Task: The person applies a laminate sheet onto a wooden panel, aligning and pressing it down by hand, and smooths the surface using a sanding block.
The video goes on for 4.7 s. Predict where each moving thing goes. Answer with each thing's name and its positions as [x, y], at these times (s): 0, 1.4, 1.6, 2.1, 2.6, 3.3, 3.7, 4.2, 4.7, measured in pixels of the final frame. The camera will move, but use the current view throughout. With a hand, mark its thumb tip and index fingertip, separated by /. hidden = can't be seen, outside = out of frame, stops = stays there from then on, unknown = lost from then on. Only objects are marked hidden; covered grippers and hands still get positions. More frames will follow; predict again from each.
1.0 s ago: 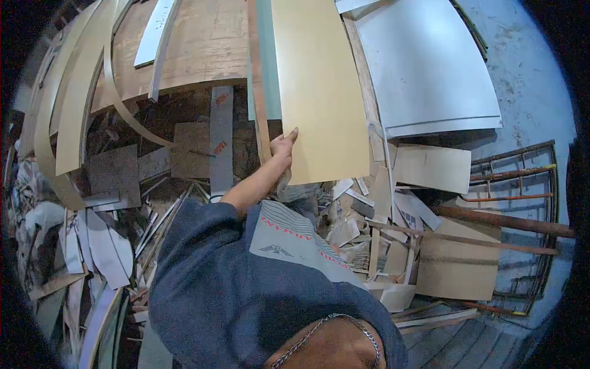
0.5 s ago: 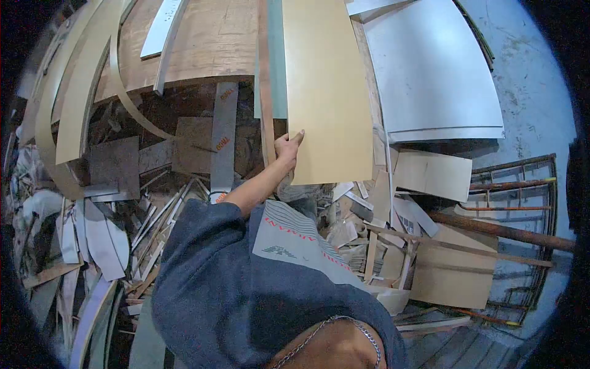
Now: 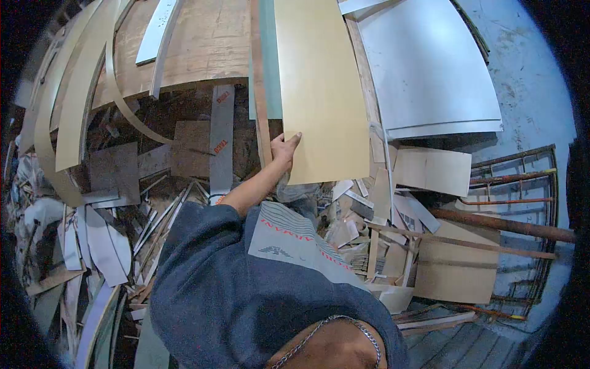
long pale yellow laminate sheet: [318, 69] [325, 75] [325, 76] [322, 64] [320, 58] [326, 60] [322, 68] [323, 77] [327, 83]
whitish wrapped sanding block: hidden [325, 234] [325, 234] [325, 236] [321, 238] [319, 236] [319, 238] [315, 241] [315, 246]
left hand: [300, 134]/[297, 133] [299, 131]/[298, 135] [300, 132]/[300, 137] [297, 133]/[295, 136] [298, 132]/[299, 136] [306, 146]/[303, 142] [295, 131]/[295, 139] [294, 128]/[294, 132] [297, 140]/[291, 138]
right hand: [319, 242]/[318, 242] [312, 241]/[313, 241] [312, 241]/[313, 242] [315, 241]/[315, 243] [311, 240]/[311, 243] [309, 240]/[309, 241] [308, 243]/[307, 244] [302, 249]/[302, 250] [304, 248]/[304, 250]

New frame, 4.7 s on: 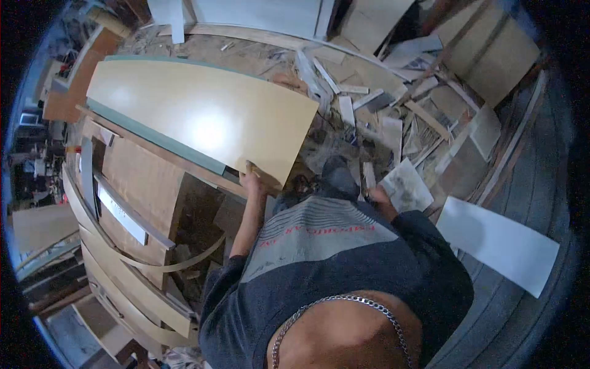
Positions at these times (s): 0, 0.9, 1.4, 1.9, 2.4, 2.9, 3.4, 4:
long pale yellow laminate sheet: [207, 113] [204, 109] [196, 108] [194, 98] [168, 104] stops
whitish wrapped sanding block: [371, 182] [335, 127] [321, 130] [318, 138] stops
left hand: [247, 162]/[247, 162] [246, 119]/[230, 108] [249, 129]/[235, 107] [239, 124]/[229, 109] [204, 129]/[187, 132] [205, 130]/[191, 130] stops
right hand: [364, 194]/[368, 194] [322, 123]/[326, 123] [306, 130]/[320, 122] [301, 134]/[320, 131] [311, 136]/[318, 130] [308, 137]/[321, 128] stops

